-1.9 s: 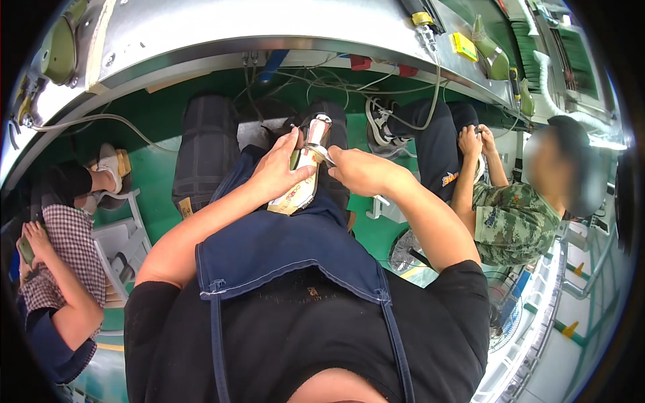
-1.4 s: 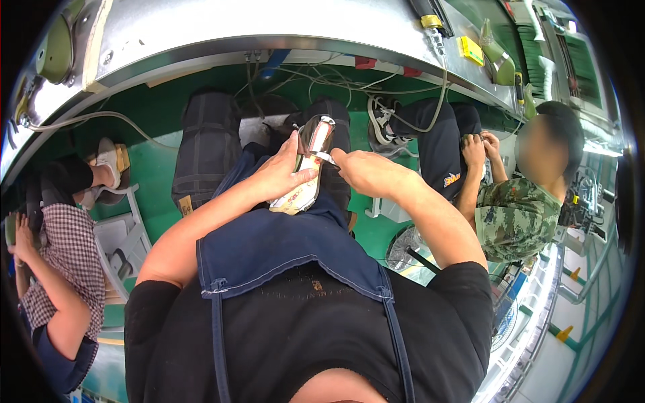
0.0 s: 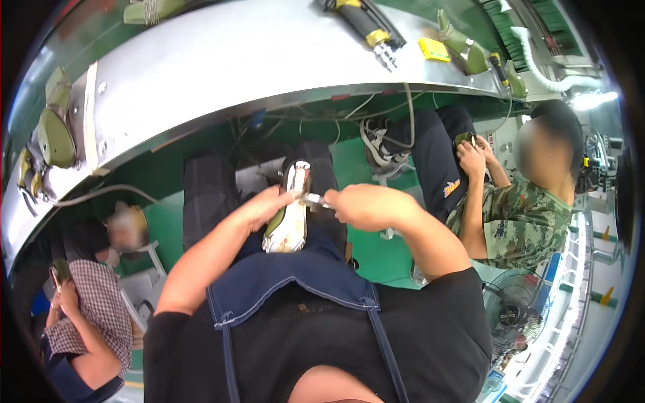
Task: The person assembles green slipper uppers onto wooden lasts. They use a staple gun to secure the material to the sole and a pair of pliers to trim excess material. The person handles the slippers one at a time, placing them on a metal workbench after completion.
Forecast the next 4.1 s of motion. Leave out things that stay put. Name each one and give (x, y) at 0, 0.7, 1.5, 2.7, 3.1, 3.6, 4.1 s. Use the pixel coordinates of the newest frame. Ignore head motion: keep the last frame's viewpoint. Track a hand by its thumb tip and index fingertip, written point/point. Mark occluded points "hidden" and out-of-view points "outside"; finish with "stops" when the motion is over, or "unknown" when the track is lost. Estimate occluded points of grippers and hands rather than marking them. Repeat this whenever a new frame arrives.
green slipper on last: (290, 210) (295, 206) (292, 213) (296, 196) (297, 197) (294, 203) (263, 184)
yellow-handled pliers: (315, 200) hidden hidden hidden hidden (281, 74) (281, 74)
yellow and black staple gun: (367, 22) (358, 4) (340, 225) (342, 50) (348, 49) stops
left hand: (299, 189)/(301, 195) (304, 192)/(293, 186) (300, 197)/(286, 193) (309, 199)/(290, 183) (311, 189)/(300, 185) (308, 203)/(302, 187) (279, 199)/(252, 132)
right hand: (343, 208)/(339, 196) (358, 22)/(375, 2) (356, 244)/(349, 225) (364, 73)/(370, 55) (287, 31)/(299, 22) (311, 103)/(313, 84) (284, 231)/(293, 209)

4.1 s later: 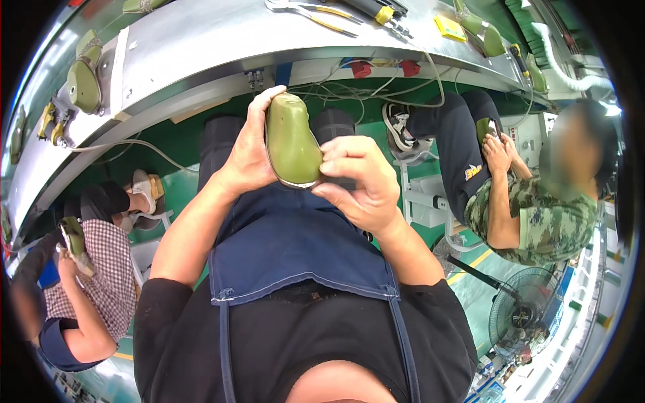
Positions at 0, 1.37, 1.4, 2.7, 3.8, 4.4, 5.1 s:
green slipper on last: (293, 141) (304, 140) (304, 141) (341, 163) (354, 168) (351, 179) (345, 195)
left hand: (308, 164)/(286, 88) (316, 145)/(294, 74) (315, 144)/(294, 73) (334, 209)/(324, 165) (337, 216)/(339, 205) (342, 218)/(345, 208) (334, 235)/(336, 223)
right hand: (312, 193)/(325, 166) (320, 193)/(335, 184) (320, 194)/(335, 185) (317, 169)/(360, 102) (331, 176)/(369, 115) (323, 201)/(357, 139) (324, 213)/(352, 154)

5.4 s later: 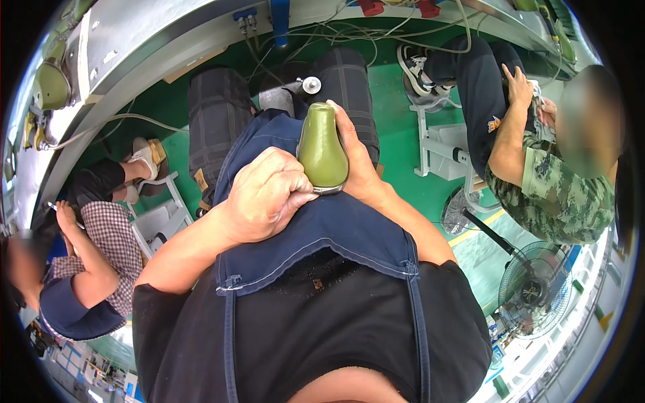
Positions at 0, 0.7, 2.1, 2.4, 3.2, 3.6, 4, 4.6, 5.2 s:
green slipper on last: (322, 148) (303, 135) (299, 153) (301, 159) (296, 113) (294, 113) (288, 109) (276, 115) (252, 116)
left hand: (312, 195)/(308, 184) (311, 190)/(291, 96) (311, 173)/(312, 103) (314, 179)/(317, 111) (307, 136)/(319, 66) (307, 134)/(318, 69) (303, 135)/(305, 62) (296, 151)/(277, 89) (266, 103)/(229, 39)
right hand: (305, 168)/(333, 100) (293, 143)/(319, 75) (311, 187)/(322, 169) (311, 191)/(323, 176) (315, 122)/(321, 114) (314, 118)/(320, 108) (301, 120)/(312, 106) (288, 166)/(297, 105) (283, 185)/(290, 103)

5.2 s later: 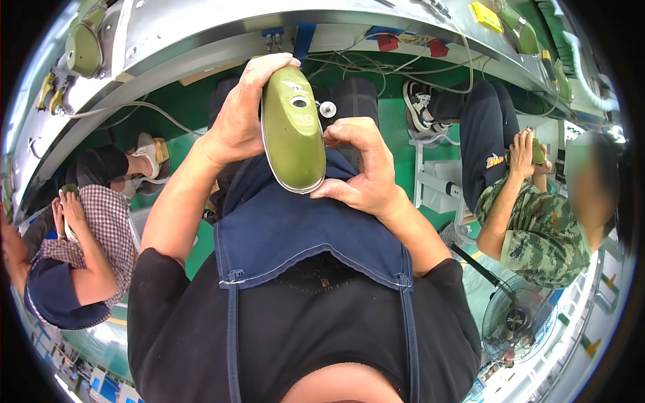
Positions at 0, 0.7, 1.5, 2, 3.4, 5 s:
green slipper on last: (293, 131) (255, 0) outside outside hidden hidden
left hand: (301, 121)/(291, 56) (203, 17)/outside outside outside unknown
right hand: (309, 198)/(330, 125) (239, 31)/outside outside outside unknown

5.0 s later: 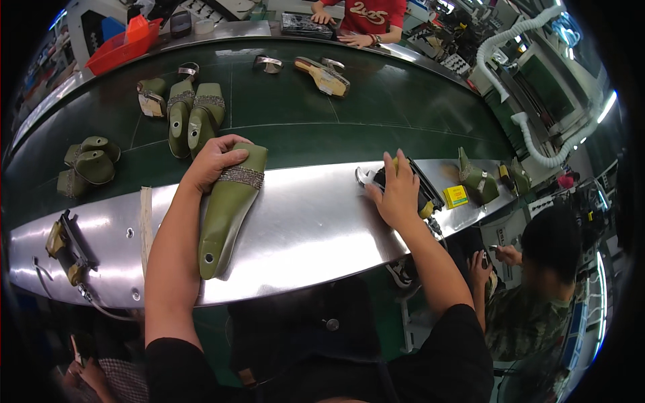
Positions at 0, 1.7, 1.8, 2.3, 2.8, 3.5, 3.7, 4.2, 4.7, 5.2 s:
yellow-handled pliers: (371, 183) (388, 190) stops
green slipper on last: (231, 207) (226, 209) (227, 210) (234, 204) (233, 197) (241, 189) (246, 195) stops
green slipper on last: (322, 77) (322, 159) (311, 177) (291, 208) (299, 201) stops
metallic strap loop: (334, 64) (334, 64) (334, 64) (334, 64) (312, 64) (278, 62) (250, 62) (298, 120) (399, 260) (409, 294)
metallic strap loop: (267, 63) (267, 63) (267, 63) (267, 63) (267, 63) (242, 52) (225, 60) (166, 161) (166, 215) (191, 196)
left hand: (246, 153)/(251, 146) (250, 148)/(258, 139) (250, 150)/(259, 140) (247, 146)/(257, 138) (248, 160)/(254, 153) (263, 162)/(270, 152) (237, 128)/(239, 124) (188, 143)/(189, 145) (177, 194)/(168, 185) (196, 199)/(184, 185)
right hand: (373, 186)/(389, 155) (347, 156)/(317, 150) (332, 177)/(303, 171) (313, 216)/(314, 195) (322, 78)/(327, 68) (255, 76)/(259, 70) (237, 91)/(238, 88) (296, 170)/(286, 159) (361, 264)/(362, 238) (374, 292)/(372, 273)

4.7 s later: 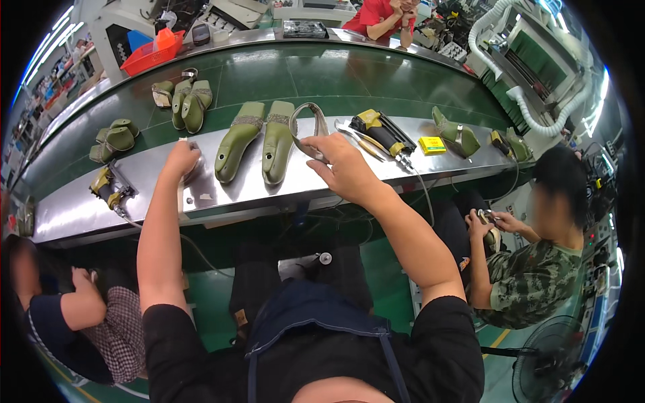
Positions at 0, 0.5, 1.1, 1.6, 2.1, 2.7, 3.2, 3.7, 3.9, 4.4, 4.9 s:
green slipper on last: (277, 141) (277, 141) (277, 141) (277, 141) (277, 141) (277, 141) (284, 139) (293, 124) stops
metallic strap loop: (309, 131) (320, 155) (308, 201) (350, 225) (326, 206) (303, 192) (254, 185) (248, 168) (249, 165) (268, 173) (293, 163)
metallic strap loop: (192, 161) (210, 144) (202, 156) stops
left hand: (201, 150)/(195, 147) (214, 148)/(206, 141) (304, 175)/(301, 166) (350, 227)/(359, 210) (312, 197)/(311, 192) (286, 179)/(288, 171) (252, 163)/(258, 157) (237, 155)/(231, 148) (235, 151)/(231, 145) (235, 154)/(232, 140) (273, 137)/(277, 132)
right hand: (311, 163)/(306, 142) (325, 188)/(318, 168) (331, 216)/(318, 204) (354, 189)/(353, 172) (341, 188)/(335, 183) (328, 180)/(331, 173) (278, 184)/(275, 161) (294, 159)/(289, 141) (273, 174)/(280, 157) (288, 161)/(289, 153) (289, 129)/(280, 127)

